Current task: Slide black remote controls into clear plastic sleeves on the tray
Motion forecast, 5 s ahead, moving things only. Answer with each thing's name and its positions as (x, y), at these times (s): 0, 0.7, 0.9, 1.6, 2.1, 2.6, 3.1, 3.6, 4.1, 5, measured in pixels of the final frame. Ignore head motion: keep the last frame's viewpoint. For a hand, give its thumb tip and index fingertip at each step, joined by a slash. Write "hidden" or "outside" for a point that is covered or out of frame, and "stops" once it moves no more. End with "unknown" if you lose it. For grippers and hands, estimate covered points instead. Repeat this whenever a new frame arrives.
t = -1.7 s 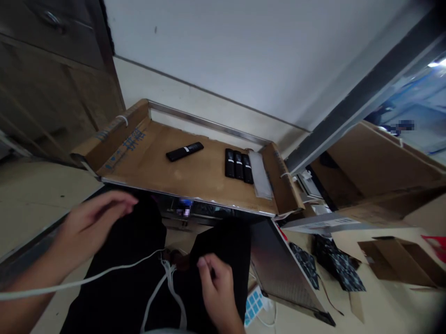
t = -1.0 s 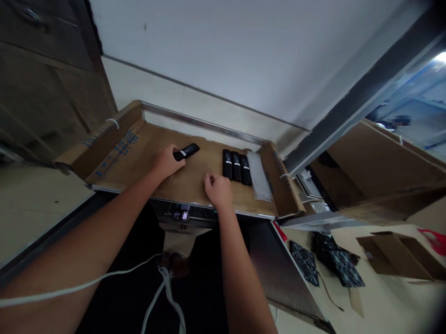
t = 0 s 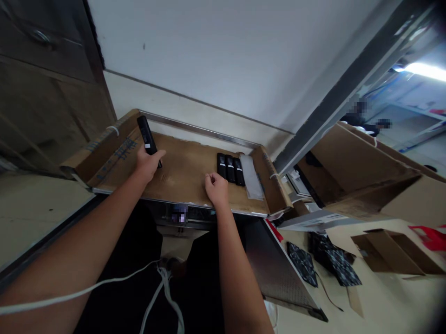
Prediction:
black remote control: (148, 140) (151, 140) (151, 140) (177, 153) (168, 143) (173, 146) (163, 143) (162, 143) (159, 141) (172, 157)
left hand: (164, 151)/(155, 149) (163, 152)/(160, 149) (163, 152)/(160, 149) (177, 163)/(174, 152) (172, 152)/(170, 148) (176, 160)/(167, 152) (170, 151)/(166, 153) (170, 157)/(163, 155) (166, 151)/(165, 151) (181, 162)/(177, 153)
right hand: (207, 175)/(207, 184) (216, 180)/(213, 178) (223, 180)/(223, 174) stops

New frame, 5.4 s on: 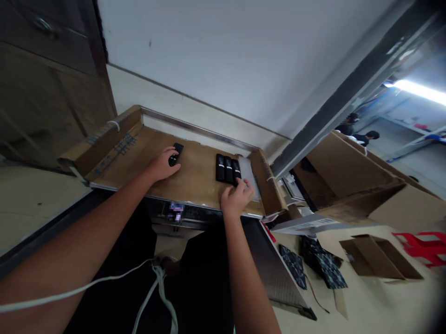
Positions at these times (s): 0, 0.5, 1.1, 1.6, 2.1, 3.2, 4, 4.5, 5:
black remote control: (174, 156) (173, 155) (174, 154) (178, 160) (176, 154) (178, 162) (173, 163) (175, 163) (182, 168)
clear plastic sleeve: (249, 177) (247, 176) (235, 171) (149, 134) (133, 135) (113, 130) (121, 129) (133, 130) (160, 139)
left hand: (179, 164)/(178, 155) (180, 160)/(177, 155) (178, 159)/(176, 153) (165, 150)/(166, 151) (155, 145)/(155, 146) (139, 143)/(143, 140) (154, 142)/(155, 142) (163, 144)/(167, 148) (182, 157)/(183, 162)
right hand: (233, 187)/(236, 179) (245, 191)/(250, 187) (233, 185)/(230, 181) (169, 169)/(173, 158) (179, 166)/(184, 155) (194, 178)/(194, 168) (190, 179)/(190, 168) (183, 176)/(189, 169) (178, 175)/(191, 155)

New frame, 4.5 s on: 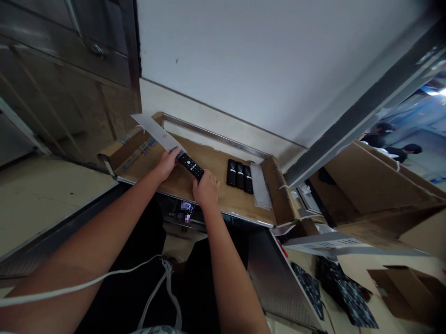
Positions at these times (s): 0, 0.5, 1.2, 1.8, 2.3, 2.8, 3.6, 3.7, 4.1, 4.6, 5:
black remote control: (190, 165) (196, 170) (199, 167) (202, 167) (202, 167) (202, 166) (204, 166) (205, 166) (207, 164) (202, 166) (202, 165)
clear plastic sleeve: (157, 134) (179, 143) (191, 140) (191, 140) (193, 142) (197, 144) (203, 149) (204, 150) (204, 152) (198, 155) (198, 155)
left hand: (181, 147)/(184, 151) (197, 160)/(197, 165) (194, 158)/(190, 161) (196, 162)/(194, 165) (199, 165)/(195, 169) (198, 166)/(196, 170) (202, 168)/(198, 173) (202, 169)/(198, 174) (204, 172)/(201, 178) (201, 164)/(197, 171) (202, 168)/(198, 174)
right hand: (196, 178)/(203, 172) (192, 177)/(205, 158) (193, 172)/(202, 161) (195, 173)/(206, 161) (196, 172)/(205, 165) (197, 172)/(206, 166) (210, 168)/(211, 172) (212, 167)/(211, 172) (221, 166)/(215, 174) (210, 162)/(210, 171) (208, 162)/(211, 174)

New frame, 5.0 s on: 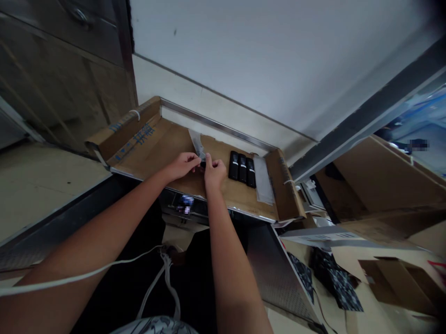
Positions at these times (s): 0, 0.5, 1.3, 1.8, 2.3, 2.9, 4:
black remote control: (202, 157) (200, 154) (194, 150) (194, 148) (188, 140) (190, 141) (187, 144)
left hand: (203, 160)/(198, 166) (201, 160)/(197, 165) (197, 154)/(194, 159) (196, 151)/(190, 140) (195, 150)/(189, 140) (197, 154)/(190, 140) (195, 152)/(183, 135)
right hand: (209, 153)/(212, 166) (202, 161)/(208, 161) (204, 159)/(205, 160) (199, 163)/(203, 161) (196, 160)/(200, 160) (197, 162)/(198, 164) (205, 159)/(202, 166)

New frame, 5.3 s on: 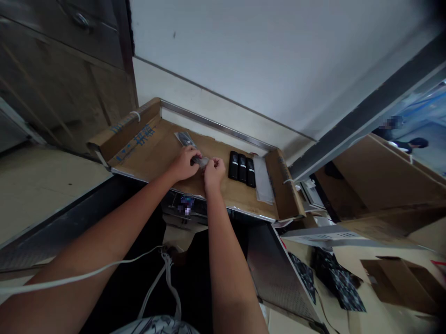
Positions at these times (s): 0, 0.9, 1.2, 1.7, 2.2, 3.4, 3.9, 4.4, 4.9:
black remote control: (188, 146) (190, 147) (190, 147) (190, 147) (190, 147) (192, 153) (193, 153) (200, 147) (221, 159)
clear plastic sleeve: (191, 149) (193, 151) (192, 151) (192, 150) (192, 150) (194, 155) (193, 153) (200, 147) (221, 160)
left hand: (196, 163)/(201, 158) (203, 176)/(204, 176) (201, 173)/(206, 170) (202, 177)/(204, 179) (201, 173)/(205, 173) (186, 157)/(186, 154) (183, 154)/(183, 152) (184, 155)/(185, 154) (185, 156)/(187, 155)
right hand: (211, 161)/(210, 160) (225, 163)/(223, 162) (215, 158)/(207, 160) (220, 161)/(212, 161) (210, 166)/(207, 165) (207, 177)/(209, 171) (196, 165)/(205, 155) (201, 159)/(199, 157) (220, 162)/(219, 159)

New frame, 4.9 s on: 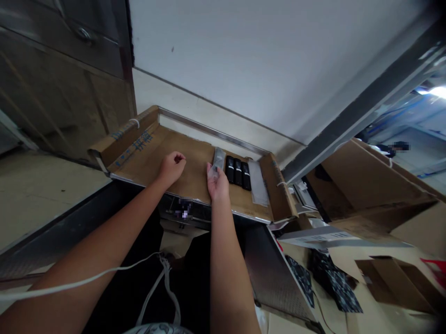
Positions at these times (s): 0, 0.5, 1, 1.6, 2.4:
black remote control: (218, 163) (219, 161) (220, 163) (221, 163) (178, 152)
clear plastic sleeve: (218, 164) (218, 163) (219, 164) (221, 163) (180, 155)
right hand: (217, 166)/(216, 163) (220, 175)/(218, 172) (200, 158)/(203, 155) (212, 162)/(207, 161) (210, 168)/(205, 166)

